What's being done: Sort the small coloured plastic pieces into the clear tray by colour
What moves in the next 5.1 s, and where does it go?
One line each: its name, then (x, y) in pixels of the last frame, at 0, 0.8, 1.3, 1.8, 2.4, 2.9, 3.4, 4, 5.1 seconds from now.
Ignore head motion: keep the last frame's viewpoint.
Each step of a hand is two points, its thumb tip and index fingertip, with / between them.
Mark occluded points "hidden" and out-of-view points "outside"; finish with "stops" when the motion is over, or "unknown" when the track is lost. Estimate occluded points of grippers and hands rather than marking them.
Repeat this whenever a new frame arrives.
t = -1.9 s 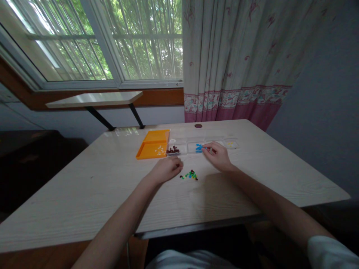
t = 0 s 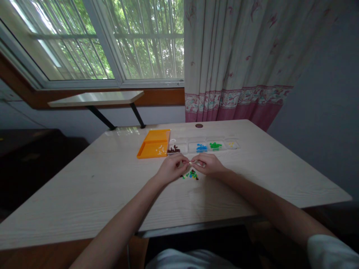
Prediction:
small white plastic piece: (190, 163) (182, 153) (183, 153) (160, 147) hidden hidden hidden hidden hidden
small brown plastic piece: hidden (193, 170) (193, 170) (194, 168) (195, 168) (192, 164) (191, 163) (186, 158) (174, 149)
left hand: (188, 165)/(189, 164) (181, 155)/(181, 155) (181, 155)/(181, 155) (159, 147)/(157, 148) (158, 148)/(157, 147) (186, 164)/(188, 164) (188, 165)/(190, 164) (184, 160)/(185, 159) (173, 151)/(173, 151)
right hand: (193, 165)/(192, 163) (197, 170)/(192, 171) (197, 170)/(192, 171) (198, 168)/(193, 168) (197, 169)/(194, 170) (195, 166)/(194, 164) (194, 164)/(193, 163) (195, 168)/(194, 168) (197, 170)/(193, 171)

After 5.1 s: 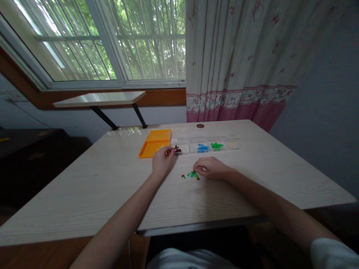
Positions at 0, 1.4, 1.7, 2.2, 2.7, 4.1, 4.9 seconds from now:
small green plastic piece: (185, 178) (188, 173) (188, 171) (191, 161) (190, 161) (202, 150) (212, 144)
left hand: (174, 150)/(174, 150) (181, 157)/(181, 156) (183, 159)/(183, 159) (189, 164)/(190, 164) (188, 163)/(189, 163) (187, 170)/(192, 170) (187, 166)/(188, 165)
right hand: (198, 170)/(194, 171) (193, 176)/(190, 176) (191, 172)/(189, 173) (191, 161)/(191, 161) (192, 163)/(191, 160) (204, 151)/(202, 150) (216, 146)/(213, 144)

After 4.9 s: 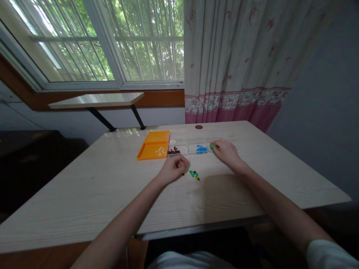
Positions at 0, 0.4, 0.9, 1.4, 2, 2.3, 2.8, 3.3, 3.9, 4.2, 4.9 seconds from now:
small green plastic piece: hidden (189, 162) (189, 164) (189, 164) (200, 154) (201, 154) (212, 144) hidden hidden hidden hidden
small white plastic piece: hidden hidden hidden hidden hidden hidden hidden (190, 167) (191, 164) (191, 162) (186, 158)
left hand: (186, 167)/(187, 166) (187, 163)/(187, 163) (188, 163)/(188, 162) (190, 164)/(188, 163) (186, 175)/(188, 174) (186, 175)/(189, 175) (187, 175)/(189, 175) (187, 169)/(189, 169) (189, 166)/(190, 165) (191, 165)/(190, 164) (186, 160)/(185, 158)
right hand: (214, 147)/(211, 145) (191, 166)/(190, 163) (191, 167)/(191, 164) (191, 166)/(190, 164) (203, 156)/(200, 153) (202, 155)/(200, 154) (214, 145)/(213, 143) (198, 162)/(196, 162) (191, 166)/(191, 168) (193, 165)/(192, 165) (195, 166)/(193, 166)

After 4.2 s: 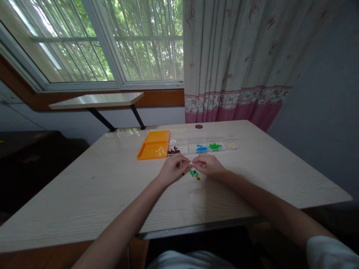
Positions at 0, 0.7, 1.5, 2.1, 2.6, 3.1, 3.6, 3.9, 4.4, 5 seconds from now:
small white plastic piece: (191, 162) (186, 157) (185, 157) (166, 150) (162, 149) hidden hidden hidden hidden hidden
small brown plastic piece: (195, 172) (195, 172) (195, 169) (195, 169) (195, 170) (194, 169) (192, 165) (191, 164) (182, 154) (182, 153)
left hand: (191, 165)/(190, 163) (186, 160)/(185, 158) (185, 159)/(185, 157) (166, 151)/(165, 150) (162, 150)/(161, 148) (186, 167)/(188, 168) (188, 168)/(190, 167) (187, 167)/(189, 167) (180, 156)/(180, 154) (179, 155)/(179, 154)
right hand: (193, 165)/(192, 165) (195, 166)/(193, 165) (196, 167)/(195, 168) (199, 170)/(196, 169) (200, 170)/(196, 170) (199, 171)/(195, 170) (192, 168)/(193, 166) (192, 167)/(192, 166) (201, 174)/(197, 173) (201, 175)/(196, 176)

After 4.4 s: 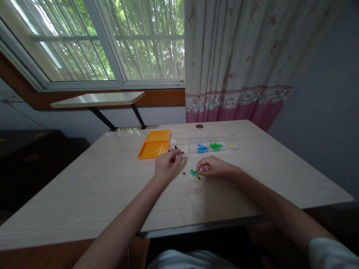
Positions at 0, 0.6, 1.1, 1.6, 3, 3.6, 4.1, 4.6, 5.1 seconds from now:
small brown plastic piece: (183, 153) (182, 153) (173, 149) hidden hidden hidden hidden hidden hidden
small green plastic piece: (197, 173) (197, 173) (196, 168) (193, 161) (205, 148) (212, 144) hidden hidden hidden
small brown plastic piece: (184, 173) (184, 173) (184, 173) hidden (184, 170) (191, 167) (192, 164) stops
left hand: (181, 155)/(181, 153) (180, 155)/(180, 153) (173, 149)/(172, 149) (193, 166)/(192, 164) (183, 172)/(184, 172) (190, 167)/(191, 168) (194, 162)/(192, 166) stops
right hand: (202, 173)/(198, 173) (201, 174)/(197, 176) (199, 169)/(197, 169) (195, 164)/(194, 162) (207, 150)/(205, 150) (218, 145)/(216, 144) (193, 167)/(195, 163) (193, 167)/(193, 163) (195, 165)/(193, 162)

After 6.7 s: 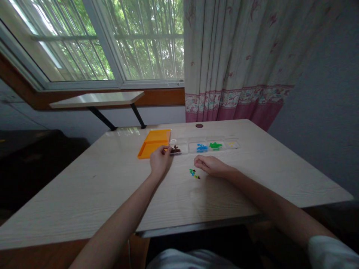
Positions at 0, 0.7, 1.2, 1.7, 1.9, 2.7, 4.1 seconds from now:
small green plastic piece: hidden (191, 166) (192, 163) (201, 153) (201, 153) (216, 140) hidden
left hand: (170, 148)/(169, 149) (191, 167)/(191, 166) (190, 166)/(190, 165) (187, 171)/(191, 171) (186, 171)/(190, 170) (187, 169)/(190, 169) (189, 164)/(189, 167)
right hand: (197, 165)/(196, 166) (194, 165)/(194, 165) (195, 166)/(193, 164) (203, 154)/(201, 153) (203, 154)/(201, 153) (218, 141)/(217, 139) (205, 152)/(203, 152)

